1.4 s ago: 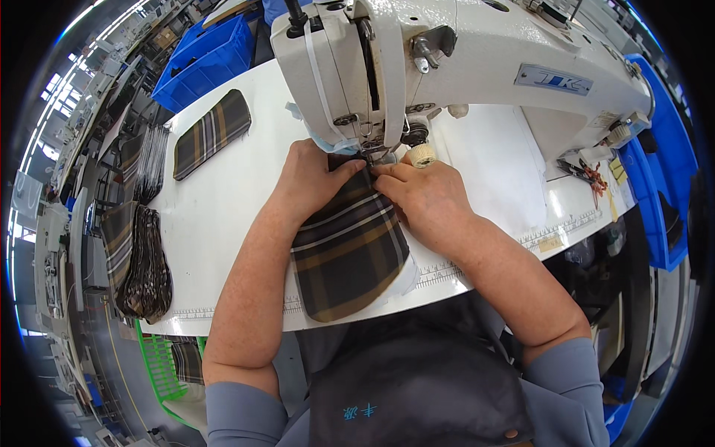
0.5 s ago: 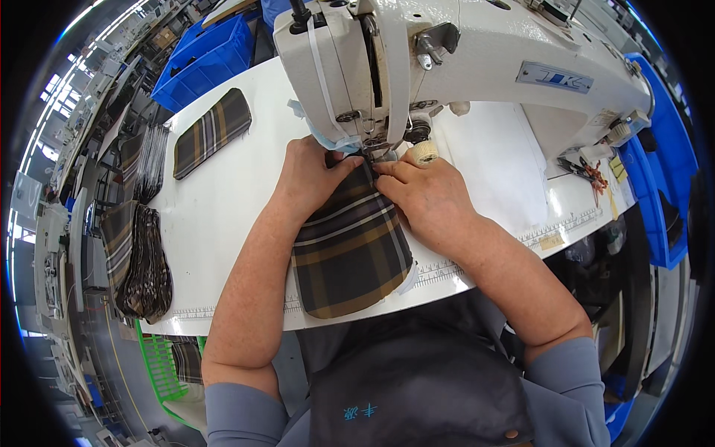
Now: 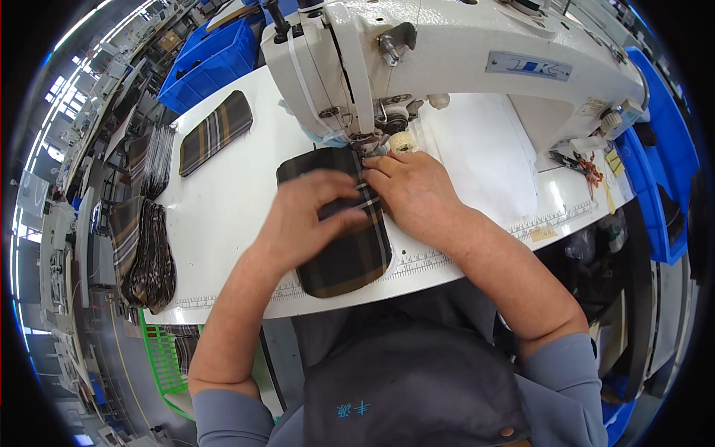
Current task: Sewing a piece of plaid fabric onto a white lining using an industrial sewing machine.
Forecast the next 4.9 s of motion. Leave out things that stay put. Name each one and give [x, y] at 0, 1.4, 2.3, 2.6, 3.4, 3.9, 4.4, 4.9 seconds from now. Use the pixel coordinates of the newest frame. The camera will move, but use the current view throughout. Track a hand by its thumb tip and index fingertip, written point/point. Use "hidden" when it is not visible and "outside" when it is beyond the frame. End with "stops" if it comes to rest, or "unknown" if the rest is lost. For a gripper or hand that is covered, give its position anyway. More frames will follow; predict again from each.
plaid fabric piece with white lining: [332, 221] [336, 218] [333, 213] [330, 210] [328, 189] [321, 155] [302, 138] [304, 193]
left hand: [352, 217]/[343, 186] [367, 275]/[380, 259] [362, 261]/[367, 241] [352, 273]/[366, 251] [369, 239]/[377, 202] [358, 207]/[365, 196] [351, 173]/[355, 163] [360, 186]/[356, 161]
right hand: [382, 191]/[375, 180] [398, 290]/[397, 276] [391, 259]/[393, 254] [396, 269]/[395, 266] [400, 247]/[393, 237] [387, 199]/[384, 192] [385, 190]/[372, 172] [385, 188]/[375, 170]

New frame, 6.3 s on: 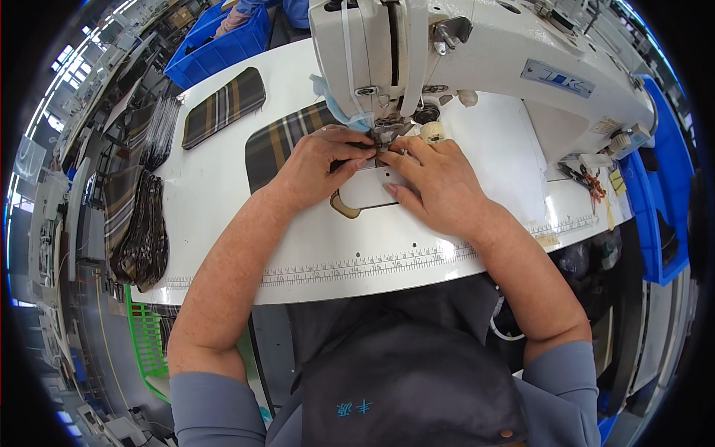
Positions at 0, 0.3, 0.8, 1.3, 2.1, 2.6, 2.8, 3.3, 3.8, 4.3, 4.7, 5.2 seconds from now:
plaid fabric piece with white lining: [304, 145] [326, 198] [339, 205] [342, 186] [333, 136] [323, 126] [323, 125] [322, 124] [319, 132] [332, 177] [340, 169] [339, 172]
left hand: [358, 165]/[372, 152] [365, 171]/[371, 154] [374, 221]/[339, 154] [370, 210]/[338, 142] [357, 146]/[324, 100] [359, 170]/[367, 148] [358, 169]/[365, 144] [362, 167]/[364, 136] [370, 176]/[361, 146] [371, 212]/[368, 165] [381, 203]/[372, 156] unknown
right hand: [393, 187]/[389, 156] [394, 188]/[393, 158] [396, 192]/[390, 166] [388, 203]/[389, 162] [389, 197]/[388, 164] [389, 193]/[390, 160] [389, 194]/[390, 160] [392, 195]/[389, 159] [393, 194]/[390, 161] [392, 200]/[384, 177] [396, 194]/[390, 169] [395, 198]/[388, 171]

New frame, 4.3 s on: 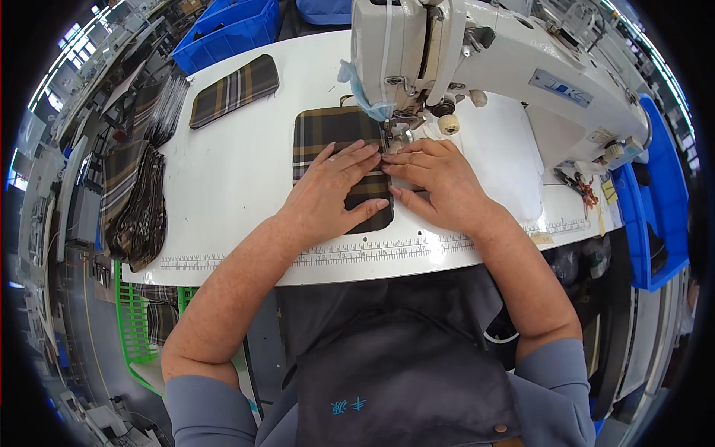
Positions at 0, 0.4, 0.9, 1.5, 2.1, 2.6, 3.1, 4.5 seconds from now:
plaid fabric piece with white lining: [341, 165] [349, 159] [349, 161] [347, 162] [348, 151] [347, 128] [326, 110] [325, 151]
right hand: [398, 192]/[391, 170] [402, 186]/[397, 163] [401, 190]/[395, 164] [398, 191]/[396, 166] [402, 190]/[399, 167] [402, 191]/[400, 167] [400, 185]/[400, 152] [403, 181]/[400, 162]

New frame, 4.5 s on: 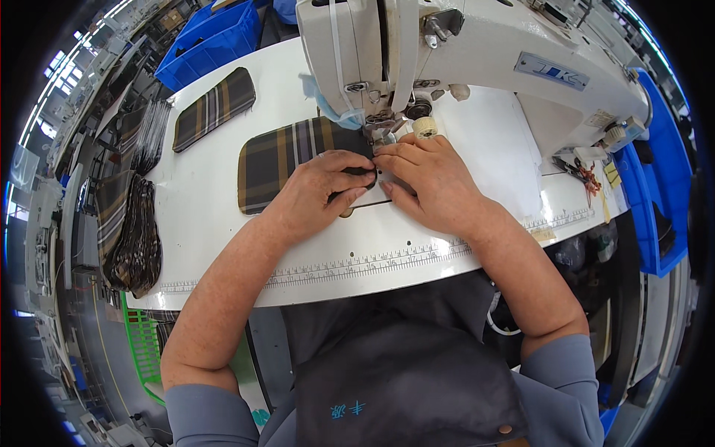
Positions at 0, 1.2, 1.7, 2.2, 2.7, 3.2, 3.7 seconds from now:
plaid fabric piece with white lining: [305, 163] [295, 159] [321, 190] [311, 197] [284, 264] [289, 258] [296, 257]
thread snips with red cord: [572, 169] [572, 169] [572, 169] [572, 169] [572, 169] [563, 159] [577, 191]
left hand: [359, 193]/[371, 177] [348, 166]/[360, 149] [364, 170]/[363, 146] [355, 188]/[347, 140] [344, 307]/[344, 249] [299, 249]/[323, 241] [309, 257]/[333, 238]
right hand: [389, 186]/[384, 166] [385, 188]/[380, 155] [385, 187]/[382, 154] [393, 184]/[385, 165] [568, 167]/[568, 155] [568, 170]/[565, 153] [586, 198]/[580, 179]

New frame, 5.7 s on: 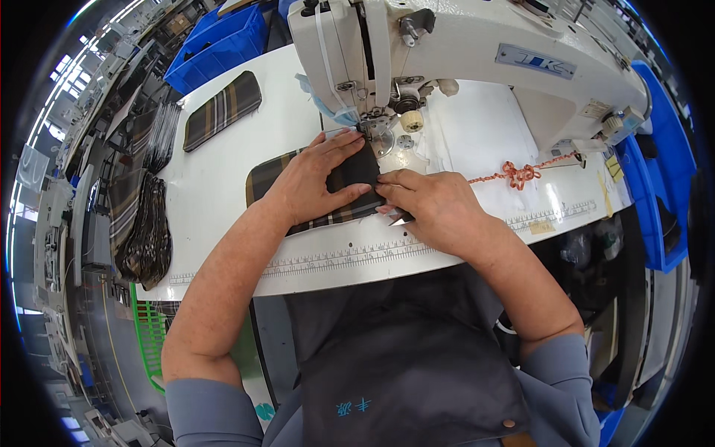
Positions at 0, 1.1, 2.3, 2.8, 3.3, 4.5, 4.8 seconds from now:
plaid fabric piece with white lining: [315, 187] [311, 167] [304, 213] [316, 227] [315, 242] [220, 113] [223, 109]
thread snips with red cord: [404, 217] [403, 212] [401, 212] [405, 231] [574, 178] [572, 158] [572, 158]
left hand: [363, 191]/[360, 140] [370, 191]/[367, 154] [373, 252]/[345, 183] [309, 268]/[267, 201] [330, 288]/[344, 255] [237, 128]/[240, 111] [317, 208]/[325, 186]
right hand: [400, 217]/[385, 193] [399, 216]/[386, 188] [387, 206]/[372, 180] [390, 226]/[378, 190] [559, 173]/[564, 166] [525, 182]/[529, 169] [514, 174]/[523, 162]

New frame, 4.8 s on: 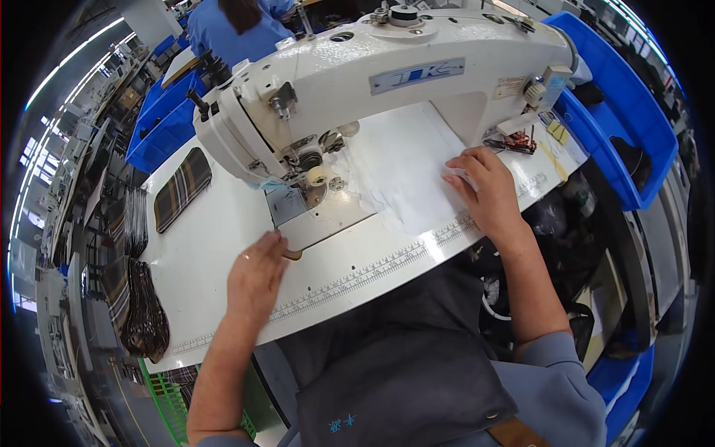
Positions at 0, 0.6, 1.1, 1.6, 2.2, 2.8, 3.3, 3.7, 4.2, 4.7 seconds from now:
white lining piece: [411, 165] [409, 163] [330, 318] [306, 278] [322, 283] [319, 290] [317, 291] [317, 292] [319, 290] [340, 282]
plaid fabric piece: [118, 299] [118, 299] [118, 299] [118, 299] [120, 296] [122, 293] [122, 293] [122, 290] [120, 295] [307, 291]
left hand: [279, 262]/[280, 241] [346, 295]/[337, 261] [313, 319]/[302, 245] [149, 316]/[134, 310] [131, 325]/[132, 321] [137, 317]/[134, 319] [137, 315]/[134, 320] [128, 312]/[133, 322] [114, 313]/[112, 313] [355, 342]/[359, 327]
right hand: [448, 178]/[453, 164] [424, 140]/[440, 134] [349, 313]/[325, 283] [339, 258]/[325, 245] [346, 258]/[332, 244] [343, 263]/[331, 249] [343, 264]/[332, 250] [341, 265]/[331, 251] [342, 261]/[329, 246] [317, 258]/[323, 254]

